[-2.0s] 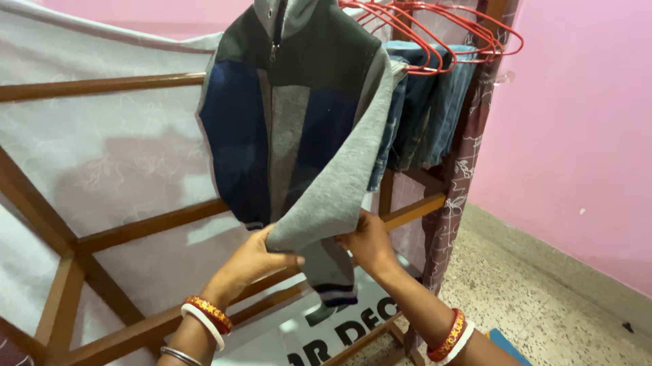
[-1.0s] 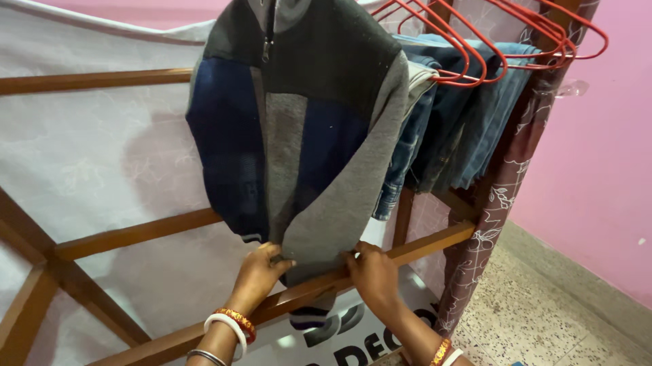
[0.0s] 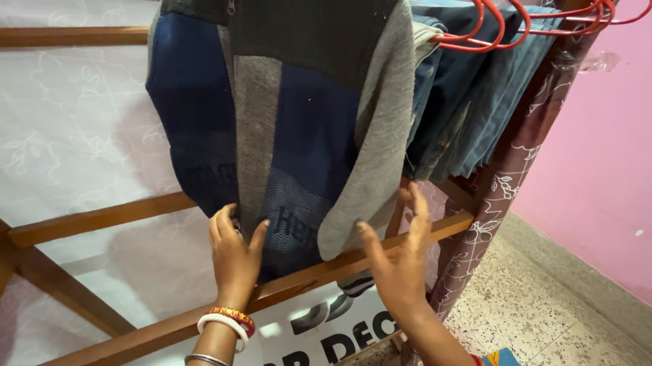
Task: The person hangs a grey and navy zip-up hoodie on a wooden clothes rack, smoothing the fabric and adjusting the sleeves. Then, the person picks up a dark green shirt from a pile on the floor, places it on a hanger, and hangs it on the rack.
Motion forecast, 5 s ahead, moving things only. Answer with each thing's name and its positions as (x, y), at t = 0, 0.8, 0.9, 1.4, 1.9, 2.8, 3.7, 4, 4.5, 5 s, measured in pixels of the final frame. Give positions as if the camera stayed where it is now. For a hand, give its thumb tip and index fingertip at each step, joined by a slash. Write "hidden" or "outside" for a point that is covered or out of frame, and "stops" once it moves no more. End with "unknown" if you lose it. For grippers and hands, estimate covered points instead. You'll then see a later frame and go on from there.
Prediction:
grey and navy zip-up hoodie on a hanger: (280, 114) (273, 110) (275, 108) (267, 108) (282, 109) (289, 97) (280, 95) (277, 101) (280, 104) (264, 95)
left hand: (266, 223)/(232, 207) (252, 223)/(242, 214) (253, 222)/(243, 212) (239, 218)/(240, 208) (245, 215)/(240, 203) outside (198, 78)/(178, 63) (265, 119)/(237, 91) (227, 136)/(227, 137) (264, 179)/(213, 130)
right hand: (364, 230)/(413, 191) (366, 212)/(381, 187) (345, 219)/(358, 195) (249, 276)/(267, 270) (338, 209)/(360, 204) outside (372, 15)/outside (380, 91)/(386, 73) (349, 118)/(352, 101) (337, 155)/(360, 105)

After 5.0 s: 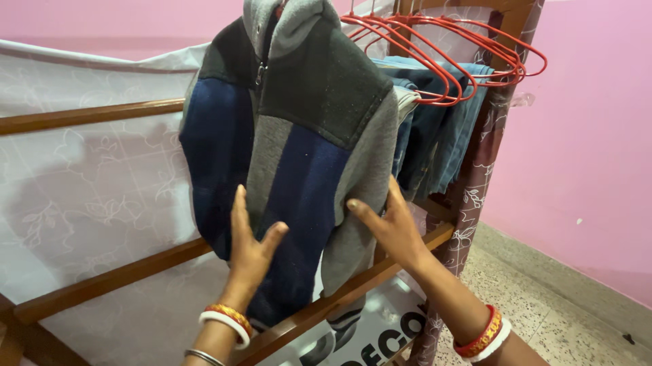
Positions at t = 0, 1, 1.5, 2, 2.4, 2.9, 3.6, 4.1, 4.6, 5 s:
grey and navy zip-up hoodie on a hanger: (287, 158) (317, 147) (323, 135) (313, 137) (312, 137) (303, 137) (300, 145) (284, 149) (284, 152) (277, 155)
left hand: (287, 224)/(240, 187) (340, 11)/outside (323, 6)/outside (342, 46)/outside (331, 39)/(273, 9) (324, 37)/(276, 12) (312, 19)/outside (297, 32)/(267, 8) (291, 35)/(275, 21) (292, 38)/(264, 11)
right hand: (352, 202)/(365, 162) (389, 29)/(389, 18) (341, 29)/(344, 11) (344, 13)/(338, 7) outside/(339, 4) (336, 18)/(323, 40) outside/(302, 36) (289, 58)/(280, 53) (317, 71)/(315, 56) (300, 84)/(290, 91)

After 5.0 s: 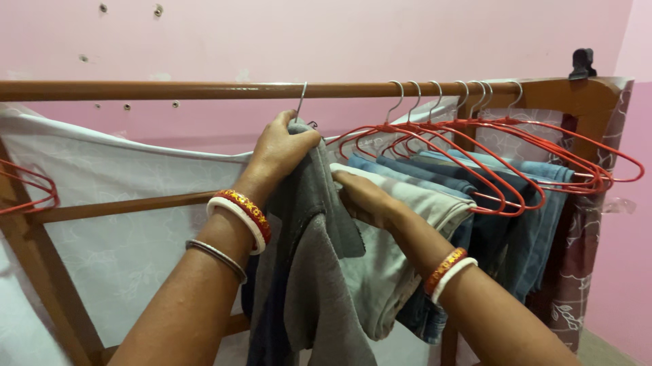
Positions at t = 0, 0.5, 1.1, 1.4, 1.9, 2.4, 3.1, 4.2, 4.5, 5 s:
grey and navy zip-up hoodie on a hanger: (301, 249) (305, 245) (319, 243) (322, 243) (325, 242) (318, 238) (313, 245) (296, 253) (292, 264) (319, 276)
red hanger with pale grey trousers: (385, 244) (385, 244) (385, 244) (385, 244) (411, 211) (382, 209) (391, 225) stops
left hand: (315, 134)/(293, 110) (317, 133)/(280, 105) (325, 132)/(291, 122) (338, 127)/(300, 113) (338, 131)/(304, 112) (323, 121)/(314, 115) (285, 118)/(266, 126) (263, 141)/(264, 144) (261, 193)/(254, 189) (266, 243)/(246, 225)
right hand: (328, 173)/(320, 180) (335, 170)/(332, 164) (319, 98)/(321, 79) (303, 96)/(306, 81) (383, 108)/(383, 91) (364, 127)/(369, 138) (394, 112)/(392, 115) (336, 124)/(350, 100) (310, 178)/(313, 132) (345, 248)/(349, 216)

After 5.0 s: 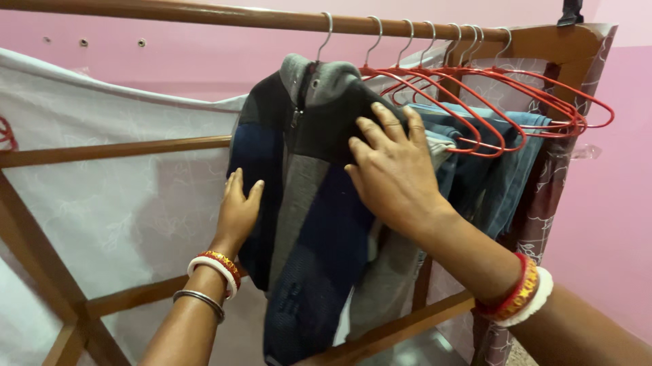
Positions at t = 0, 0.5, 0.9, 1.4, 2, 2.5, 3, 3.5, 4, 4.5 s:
grey and navy zip-up hoodie on a hanger: (316, 203) (338, 205) (352, 200) (375, 207) (359, 190) (363, 204) (361, 199) (355, 201) (350, 200) (339, 195)
left hand: (260, 181)/(238, 166) (253, 150)/(237, 137) (252, 157)/(237, 142) (275, 166)/(273, 166) (269, 201)/(248, 192) (251, 228)/(252, 221) (250, 252)/(246, 244) (249, 248)/(230, 243) (254, 252)/(248, 247) (237, 187)/(230, 191)
right hand: (347, 167)/(350, 138) (287, 117)/(288, 100) (299, 75)/(291, 73) (306, 80)/(303, 78) (285, 266)/(271, 244) (312, 291)/(308, 280) (314, 320)/(318, 312) (313, 337)/(301, 332) (303, 348)/(299, 333) (406, 266)/(424, 255)

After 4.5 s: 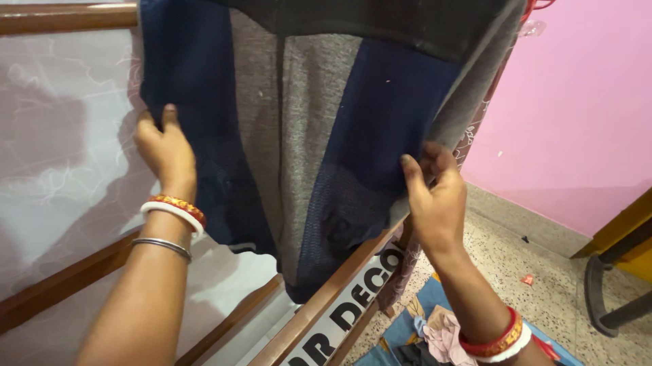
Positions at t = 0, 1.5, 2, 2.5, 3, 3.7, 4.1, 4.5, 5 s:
grey and navy zip-up hoodie on a hanger: (306, 102) (297, 107) (282, 126) (288, 141) (282, 124) (287, 98) (276, 112) (284, 111) (289, 108)
left hand: (171, 103)/(159, 110) (201, 206)/(194, 201) (223, 242)/(202, 236) (211, 242)/(193, 235) (191, 217)/(178, 231) (221, 137)/(165, 109) (323, 119)/(288, 72) (325, 122)/(288, 74) (334, 135)/(300, 86)
right hand: (406, 160)/(417, 148) (367, 233)/(383, 227) (346, 248)/(375, 240) (363, 238)/(383, 231) (364, 218)/(381, 215) (389, 184)/(413, 140) (368, 163)/(374, 119) (374, 160)/(375, 117) (376, 161)/(377, 120)

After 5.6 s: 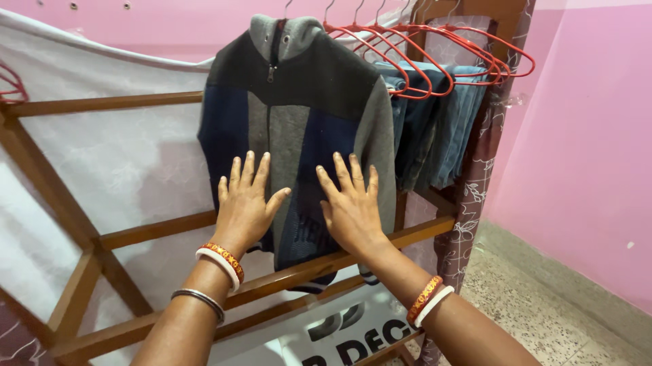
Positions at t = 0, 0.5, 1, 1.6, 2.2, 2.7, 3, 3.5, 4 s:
left hand: (288, 192)/(265, 154) (272, 247)/(241, 204) (251, 355)/(212, 306) outside outside outside outside outside outside
right hand: (324, 203)/(318, 168) (315, 256)/(305, 214) (322, 349)/(305, 300) outside/(340, 359) outside outside outside outside outside

